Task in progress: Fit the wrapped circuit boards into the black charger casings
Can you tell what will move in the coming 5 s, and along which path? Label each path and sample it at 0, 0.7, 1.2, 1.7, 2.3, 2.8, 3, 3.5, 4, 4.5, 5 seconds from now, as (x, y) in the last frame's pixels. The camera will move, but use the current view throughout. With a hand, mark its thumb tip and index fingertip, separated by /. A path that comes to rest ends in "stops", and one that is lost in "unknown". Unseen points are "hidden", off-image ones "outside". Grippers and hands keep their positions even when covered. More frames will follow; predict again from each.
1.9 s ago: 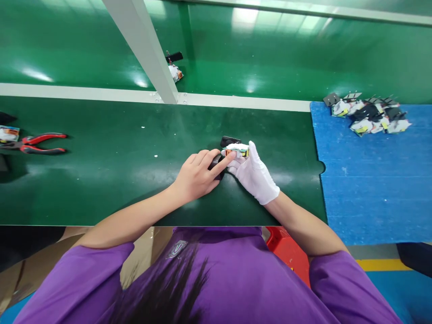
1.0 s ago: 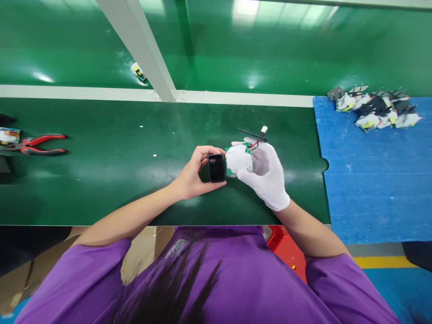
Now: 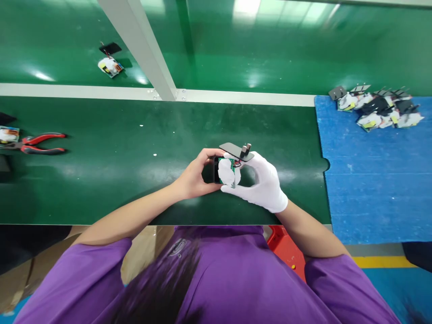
white-wrapped circuit board with black plug cover: (228, 171) (226, 171) (226, 173) (228, 175) (228, 175) (242, 166) (241, 166) (231, 172) (227, 174) stops
right hand: (221, 186)/(228, 159) (219, 186)/(226, 158) (220, 183)/(225, 161) (220, 188)/(229, 167) (221, 188)/(229, 167) (233, 185)/(248, 152) (233, 183)/(247, 150) (223, 185)/(232, 158) (220, 186)/(227, 159) stops

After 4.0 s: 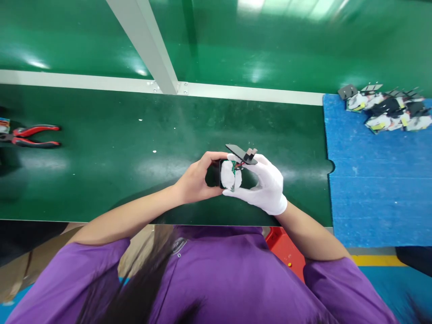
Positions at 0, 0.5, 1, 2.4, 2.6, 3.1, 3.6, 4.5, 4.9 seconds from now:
black charger casing: (217, 174) (217, 174) (217, 173) (214, 173) (215, 173) (219, 164) (217, 164) (226, 162) (216, 163)
white-wrapped circuit board with black plug cover: (230, 175) (230, 175) (230, 173) (228, 172) (226, 169) (224, 158) (223, 159) (226, 157) (220, 160)
left hand: (231, 189)/(228, 158) (230, 189)/(228, 159) (229, 187)/(229, 158) (230, 185)/(226, 158) (230, 186)/(226, 159) (226, 164)/(226, 152) (224, 166)/(225, 150) stops
right hand: (222, 187)/(230, 159) (221, 187)/(229, 161) (223, 186)/(230, 160) (223, 178)/(217, 153) (221, 176)/(217, 154) (220, 171)/(217, 150) (219, 171)/(215, 150) (220, 166)/(221, 151) (217, 172)/(213, 151)

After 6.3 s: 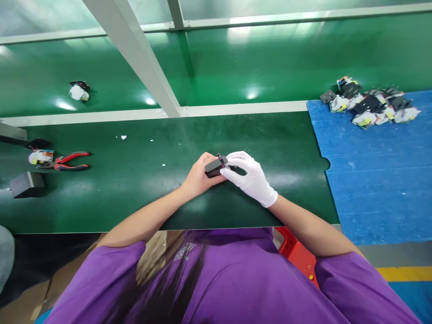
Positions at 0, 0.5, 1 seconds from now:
right hand: (222, 169)/(222, 167) (218, 176)/(219, 169) (219, 174)/(219, 167)

